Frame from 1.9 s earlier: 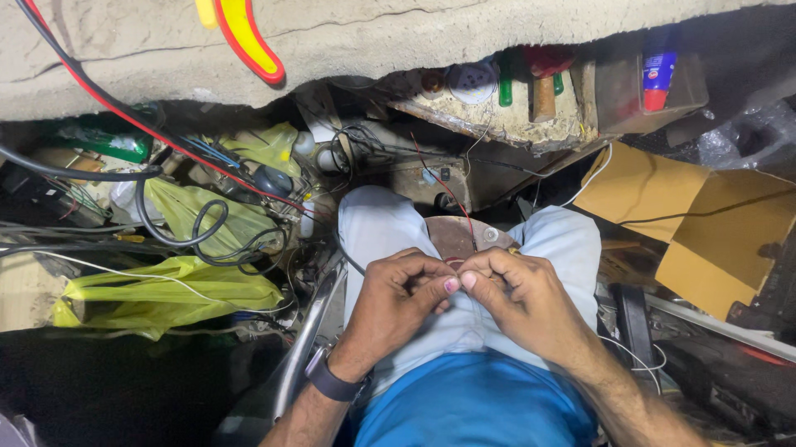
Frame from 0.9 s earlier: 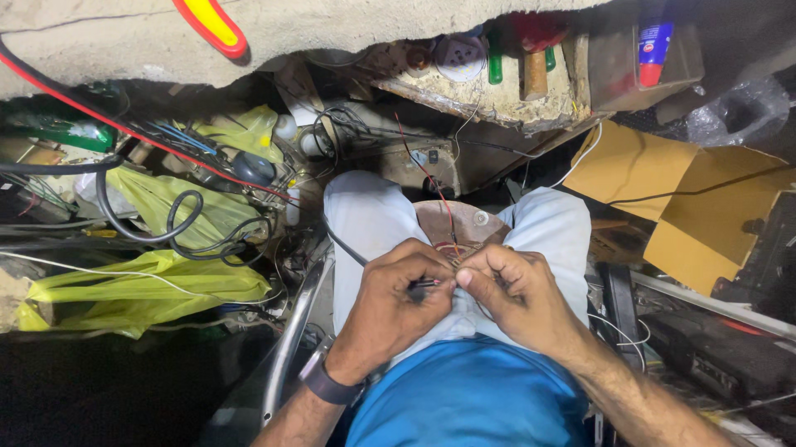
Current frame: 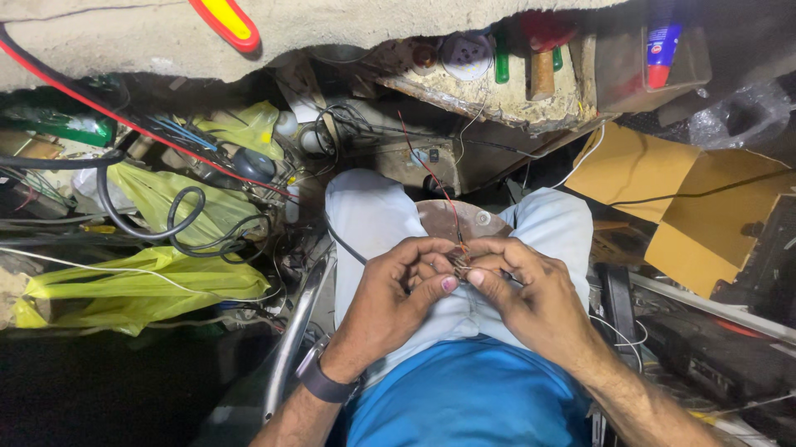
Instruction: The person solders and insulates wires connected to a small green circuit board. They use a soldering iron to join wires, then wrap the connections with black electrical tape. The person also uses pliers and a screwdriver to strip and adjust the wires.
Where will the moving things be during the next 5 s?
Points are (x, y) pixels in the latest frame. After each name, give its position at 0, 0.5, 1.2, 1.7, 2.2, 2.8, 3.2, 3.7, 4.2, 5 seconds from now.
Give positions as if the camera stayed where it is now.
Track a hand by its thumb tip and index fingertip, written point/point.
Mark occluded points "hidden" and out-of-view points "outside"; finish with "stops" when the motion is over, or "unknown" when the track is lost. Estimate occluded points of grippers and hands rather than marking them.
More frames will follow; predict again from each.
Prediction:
left hand: (454, 284)/(452, 248) (454, 276)/(456, 266) (454, 296)/(453, 288) (457, 294)/(453, 285) (451, 284)/(450, 280) (455, 289)/(450, 293) (456, 296)/(458, 283) (456, 287)/(454, 280) (454, 291)/(451, 282) (450, 290)/(449, 291)
right hand: (474, 276)/(470, 246) (469, 283)/(466, 268) (470, 282)/(464, 280) (477, 293)/(483, 288) (477, 298)/(473, 269) (479, 295)/(471, 279) (475, 288)/(472, 293) (478, 292)/(475, 276) (472, 298)/(471, 285) (471, 292)/(479, 292)

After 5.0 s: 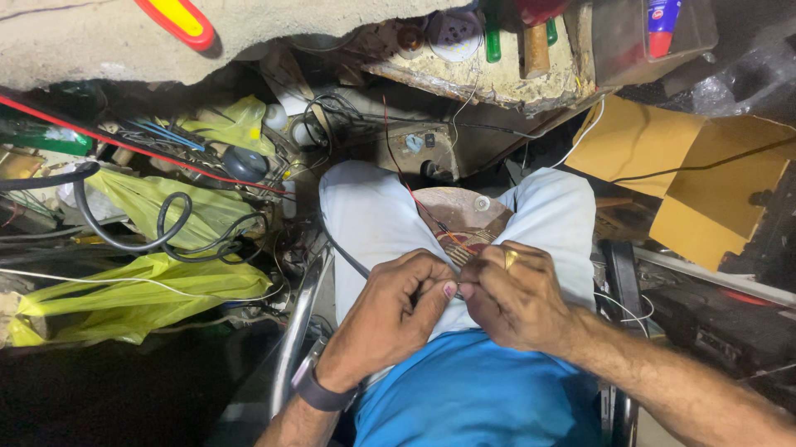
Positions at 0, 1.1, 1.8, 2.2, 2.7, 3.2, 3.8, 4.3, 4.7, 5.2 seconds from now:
black cable with thin orange and red wires: (456, 278) (449, 276) (458, 278) (460, 270) (440, 281) (464, 280) (500, 266) (487, 238) (478, 218) (460, 240)
yellow-handled screwdriver: hidden hidden hidden hidden hidden outside outside outside outside (513, 177)
left hand: (448, 289)/(447, 289) (445, 298)/(440, 286) (445, 290)/(444, 271) (450, 285)/(451, 271) (435, 316)/(432, 302) (446, 328)/(452, 311) (465, 283)/(472, 263) unknown
right hand: (470, 287)/(479, 288) (463, 287)/(464, 292) (475, 296)/(468, 280) (470, 285)/(467, 264) (469, 283)/(455, 264) (470, 304)/(475, 294) (516, 278)/(511, 240) outside outside (507, 201)/(496, 162)

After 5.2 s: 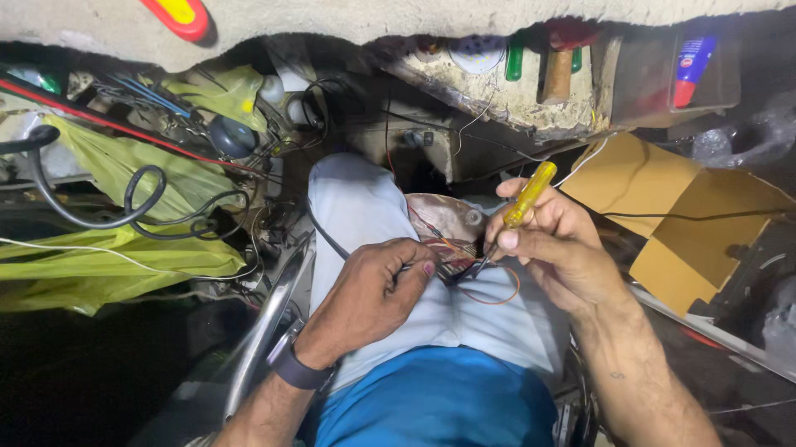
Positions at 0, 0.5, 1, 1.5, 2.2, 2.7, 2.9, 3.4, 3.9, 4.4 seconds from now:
black cable with thin orange and red wires: (453, 273) (443, 280) (437, 285) (440, 286) (438, 294) (438, 296) (438, 297) (455, 283) (442, 271) (429, 278)
yellow-handled screwdriver: (517, 214) (486, 214) (483, 215) (500, 217) (477, 231) (473, 234) (471, 235) (701, 152) hidden hidden
left hand: (428, 267)/(430, 264) (428, 284)/(441, 269) (422, 292)/(431, 283) (424, 293)/(435, 282) (425, 295)/(433, 288) (425, 297)/(436, 288) (426, 299)/(436, 290) (424, 287)/(434, 277) (417, 283)/(426, 270) (408, 285)/(417, 273)
right hand: (508, 240)/(502, 194) (479, 241)/(474, 203) (473, 239)/(471, 203) (495, 239)/(484, 195) (477, 250)/(456, 215) (474, 251)/(457, 221) (474, 251)/(459, 222) (655, 188)/(686, 136) unknown

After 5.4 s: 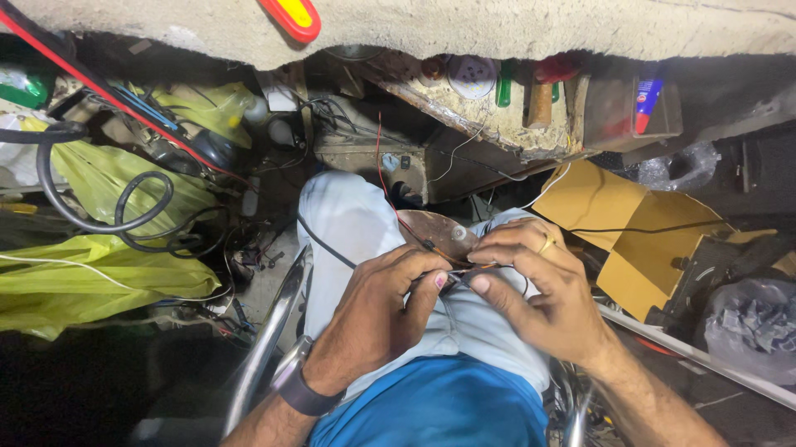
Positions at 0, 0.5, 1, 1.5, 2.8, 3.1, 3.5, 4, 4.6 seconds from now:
right hand: (476, 282)/(478, 258) (467, 280)/(477, 275) (468, 293)/(479, 273) (473, 286)/(475, 273) (475, 282)/(483, 259) (470, 280)/(480, 272) (468, 287)/(481, 272) (470, 286)/(485, 268) (512, 286)/(526, 229)

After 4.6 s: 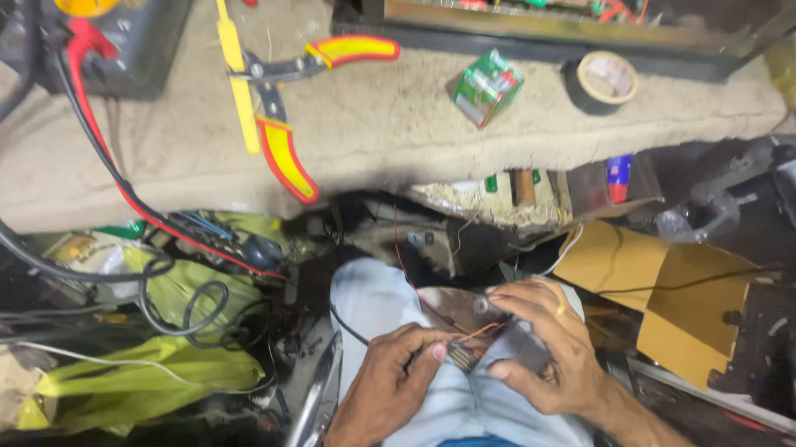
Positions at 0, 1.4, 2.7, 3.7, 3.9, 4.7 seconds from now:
black cable with thin orange and red wires: (455, 339) (542, 128) (562, 258) (577, 211) (569, 208) (557, 199)
soldering iron with pale blue handle: hidden outside outside outside outside (745, 244)
left hand: (442, 352)/(451, 338) (521, 120)/outside (511, 286)/(520, 214) (563, 226)/(551, 224) (556, 226)/(546, 225) (544, 218)/(539, 212)
right hand: (497, 355)/(499, 304) (541, 38)/outside outside/(754, 190) outside outside (761, 267)/(747, 251)

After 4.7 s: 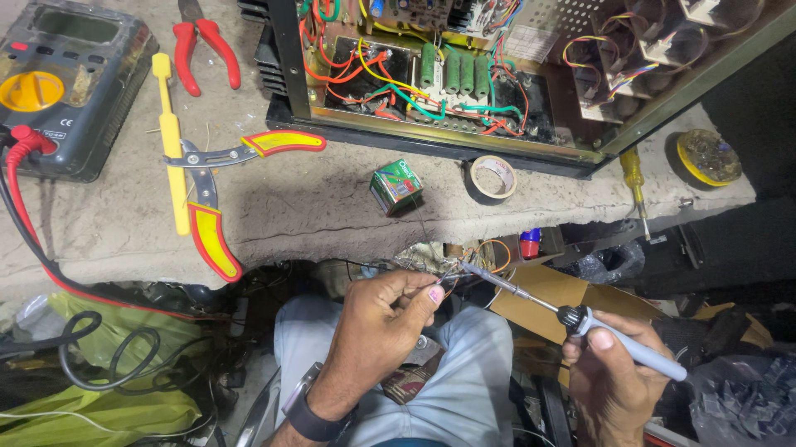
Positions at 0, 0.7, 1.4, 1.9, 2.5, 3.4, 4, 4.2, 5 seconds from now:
black cable with thin orange and red wires: (450, 277) (447, 275) (439, 274) (433, 273) (431, 279) (434, 281) (433, 280) (430, 278) (425, 281)
soldering iron with pale blue handle: (582, 322) (576, 320) (567, 316) (561, 312) (573, 336) (550, 352) (548, 353) stops
left hand: (438, 295)/(439, 286) (436, 292)/(436, 284) (429, 290)/(431, 284) (423, 288)/(426, 281) (416, 291)/(418, 285) (421, 293)/(422, 287) (417, 294)/(418, 283) stops
right hand: (605, 334)/(598, 319) (597, 335)/(591, 319) (590, 329)/(584, 314) (584, 325)/(579, 310) (598, 356)/(596, 346) (559, 373)/(575, 352) stops

